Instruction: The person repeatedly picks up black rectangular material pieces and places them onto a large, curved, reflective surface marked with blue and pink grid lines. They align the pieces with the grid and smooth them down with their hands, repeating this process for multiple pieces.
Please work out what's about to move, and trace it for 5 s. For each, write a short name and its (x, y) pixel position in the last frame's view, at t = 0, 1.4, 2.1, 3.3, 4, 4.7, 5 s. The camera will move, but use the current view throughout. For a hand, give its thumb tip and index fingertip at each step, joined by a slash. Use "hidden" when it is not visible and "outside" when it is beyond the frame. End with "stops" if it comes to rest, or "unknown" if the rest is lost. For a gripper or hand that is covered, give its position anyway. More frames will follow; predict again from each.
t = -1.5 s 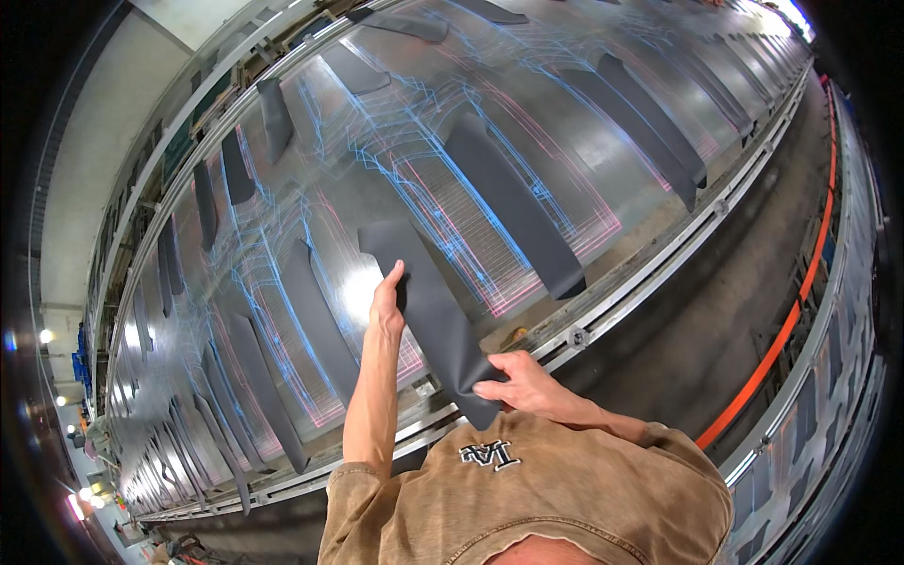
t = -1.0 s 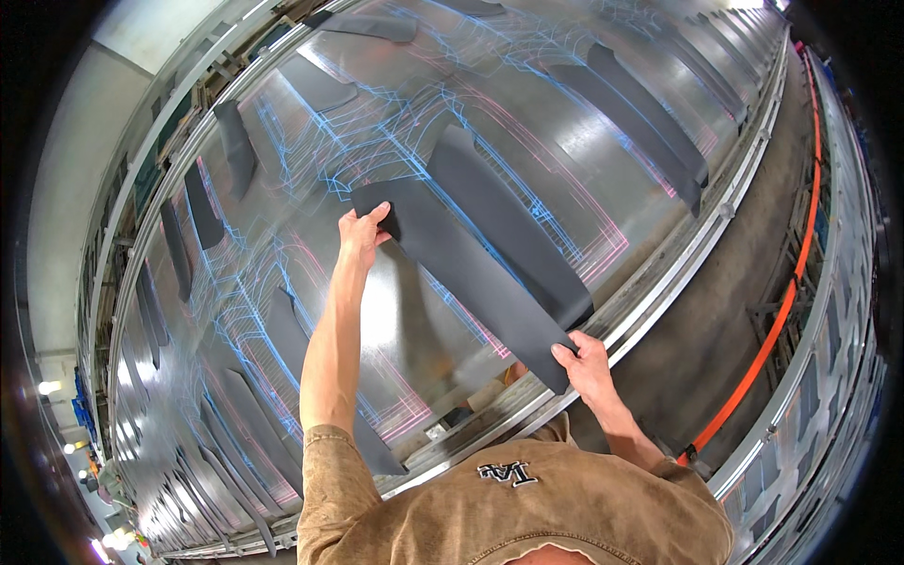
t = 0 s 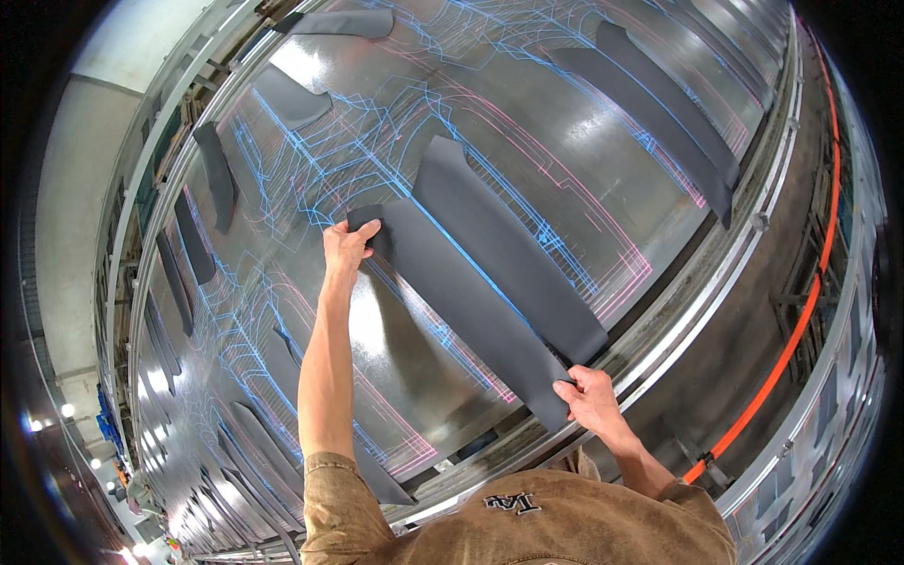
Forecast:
long black material piece: (463, 304) (464, 305) (462, 305) (469, 310) (447, 289) (454, 291) (454, 282)
left hand: (377, 221)/(372, 225) (376, 222)/(372, 225) (374, 222)/(368, 226) (431, 233)/(405, 200) (522, 298)/(525, 253) (555, 373)/(560, 333) (548, 372)/(572, 343)
right hand: (555, 385)/(571, 394) (556, 385)/(570, 398) (554, 382)/(565, 396) (554, 380)/(571, 391) (560, 390)/(579, 379) (546, 413)/(560, 370) (561, 377)/(581, 362)

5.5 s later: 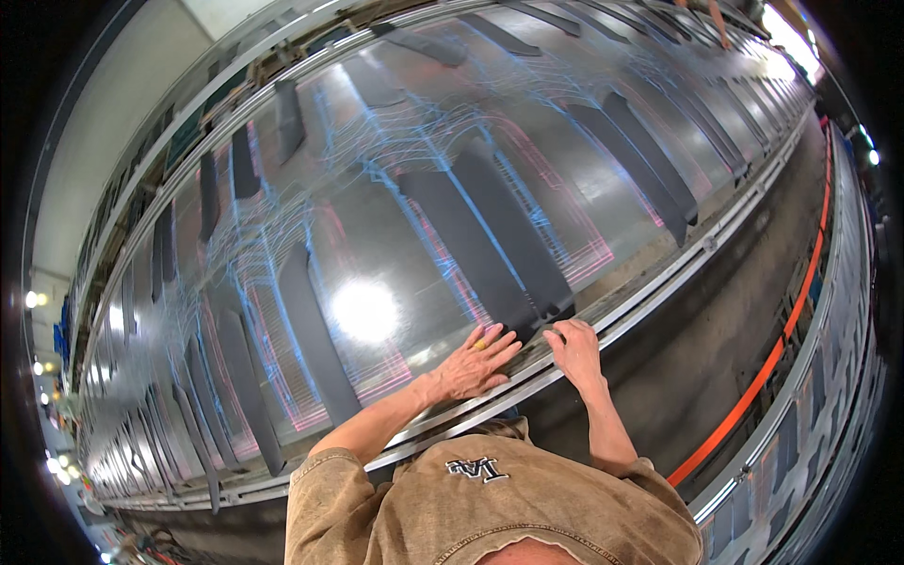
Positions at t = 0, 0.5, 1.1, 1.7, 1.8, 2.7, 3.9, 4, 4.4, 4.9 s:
long black material piece: (250, 388) (250, 388) (250, 388) (250, 388) (250, 388) (270, 387) (296, 365) (296, 364) (297, 357) (300, 353)
left hand: (506, 379)/(518, 344) (355, 443)/(344, 422) (331, 460)/(313, 446) (290, 453)/(267, 443) (276, 452)/(255, 447) (279, 404)/(282, 406) (252, 294)/(253, 290) (257, 293)/(259, 291) (261, 277)/(260, 281) (268, 279)/(267, 284)
right hand: (547, 335)/(555, 330) (434, 368)/(459, 333) (464, 160)/(495, 145) (402, 205)/(411, 193) (352, 284)/(353, 277) (311, 443)/(309, 432) (335, 440)/(342, 436) (332, 437)/(341, 436) (341, 428)/(348, 434) (350, 431)/(358, 438)

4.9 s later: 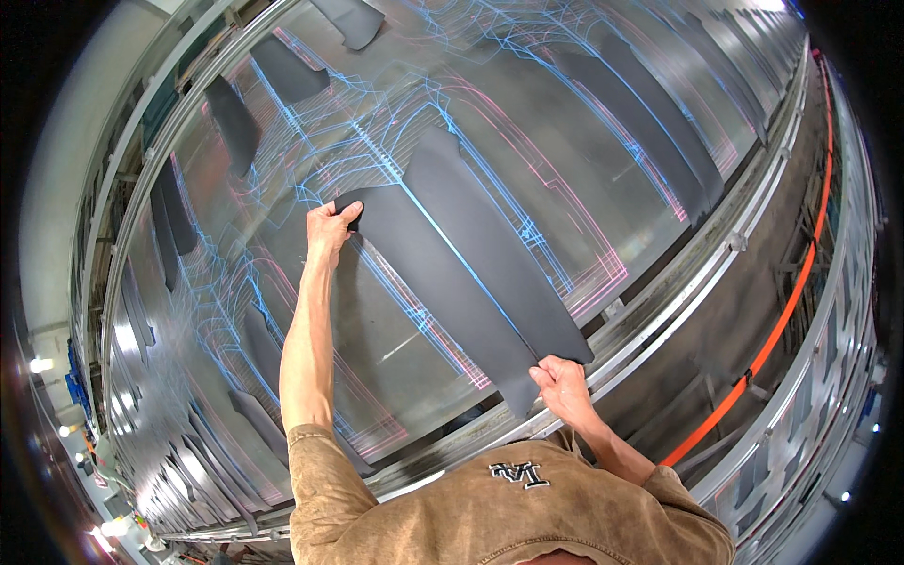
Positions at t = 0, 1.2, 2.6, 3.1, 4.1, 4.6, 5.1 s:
left hand: (360, 202)/(356, 211) (357, 202)/(352, 207) (362, 204)/(358, 208) (362, 205)/(349, 205) (481, 309)/(469, 261) (431, 196)/(415, 160) (545, 369)/(559, 329)
right hand: (532, 371)/(540, 377) (527, 372)/(535, 378) (531, 369)/(540, 383) (531, 369)/(538, 381) (526, 371)/(549, 376) (533, 363)/(547, 348) (527, 394)/(555, 353)

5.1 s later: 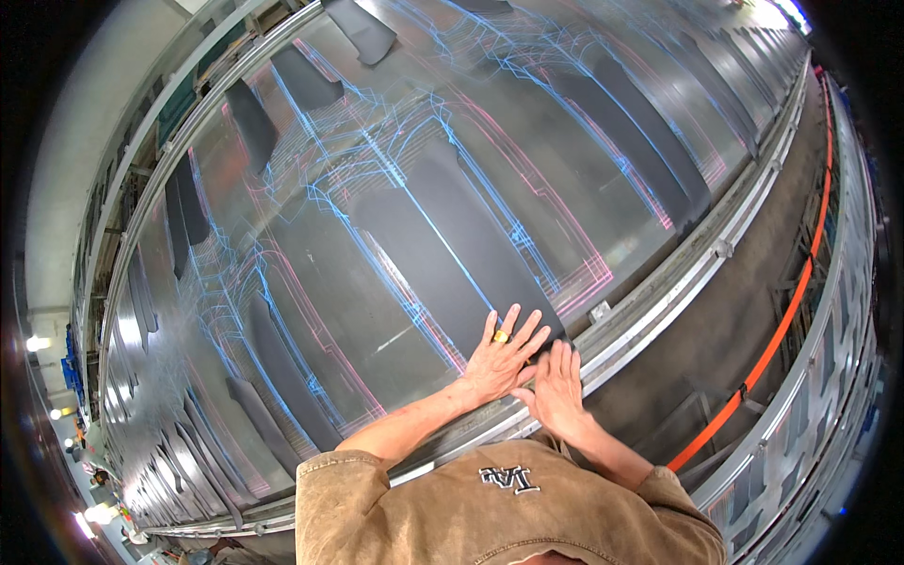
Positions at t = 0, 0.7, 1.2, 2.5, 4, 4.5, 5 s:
long black material piece: (287, 370) (287, 370) (287, 370) (287, 370) (307, 386) stops
left hand: (533, 369)/(547, 330) (517, 374)/(545, 362) (527, 401)/(533, 360) (366, 471)/(363, 465) (359, 454)/(366, 463) (365, 458)/(370, 474) (298, 484)/(286, 482)
right hand: (515, 393)/(543, 354) (554, 372)/(558, 357) (545, 359)/(549, 349) (519, 363)/(549, 357) (316, 403)/(295, 375) (287, 367)/(268, 339) (368, 497)/(365, 479)

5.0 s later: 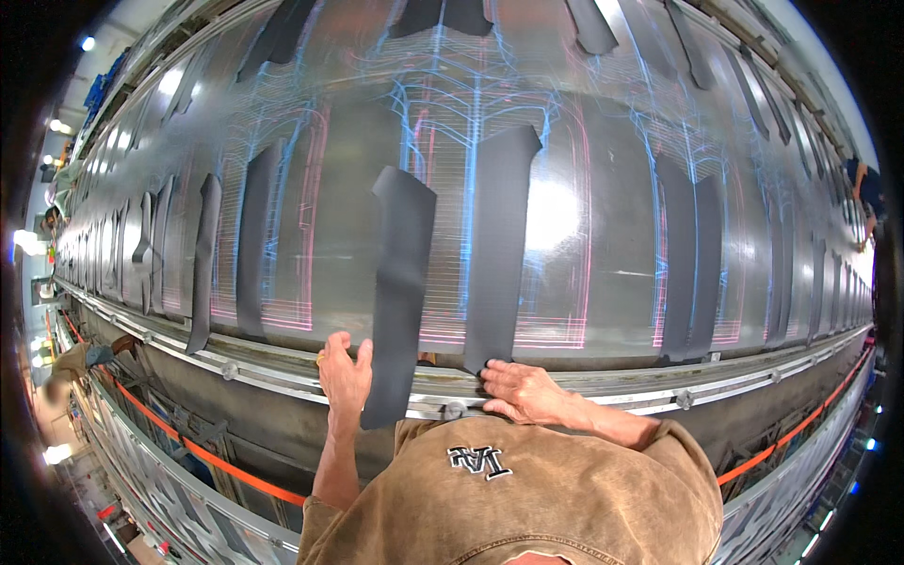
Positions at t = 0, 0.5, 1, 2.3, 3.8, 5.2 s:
long black material piece: (398, 290) (414, 285) (418, 335) (440, 245) stops
left hand: (366, 344)/(348, 333) (415, 353)/(409, 328) (418, 245)/(426, 245) (439, 129)/(435, 127) (439, 128)/(433, 122) (439, 133)/(435, 130)
right hand: (488, 406)/(485, 383) (421, 376)/(426, 370) (433, 426)/(428, 412) (449, 348)/(446, 355) (453, 349)/(453, 359) (453, 351)/(451, 364)

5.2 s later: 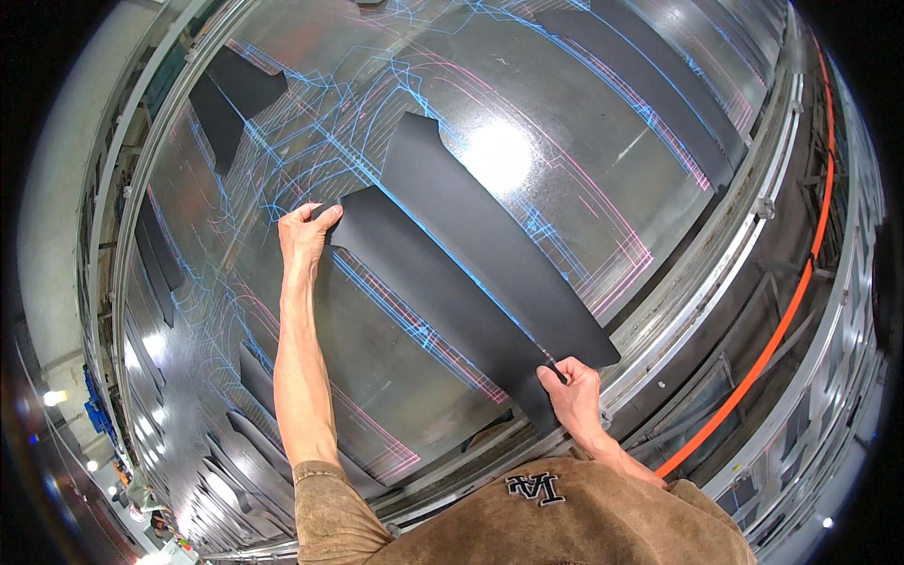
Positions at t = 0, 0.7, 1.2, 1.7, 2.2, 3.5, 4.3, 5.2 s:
long black material piece: (261, 445) (261, 445) (261, 445) (261, 445) (261, 445) (310, 437) (336, 449) (332, 421)
left hand: (339, 210)/(334, 211) (401, 222)/(380, 185) (523, 358)/(506, 303) (527, 377)/(568, 354) (516, 435)/(532, 420) (345, 490)/(342, 488) (271, 407)/(274, 402) (249, 374)/(250, 375)
right hand: (543, 369)/(551, 380) (540, 368)/(553, 379) (561, 395)/(575, 372) (570, 384)/(575, 367) (555, 363)/(574, 346) (369, 512)/(378, 504) (383, 528)/(387, 524) (379, 486)/(390, 487)

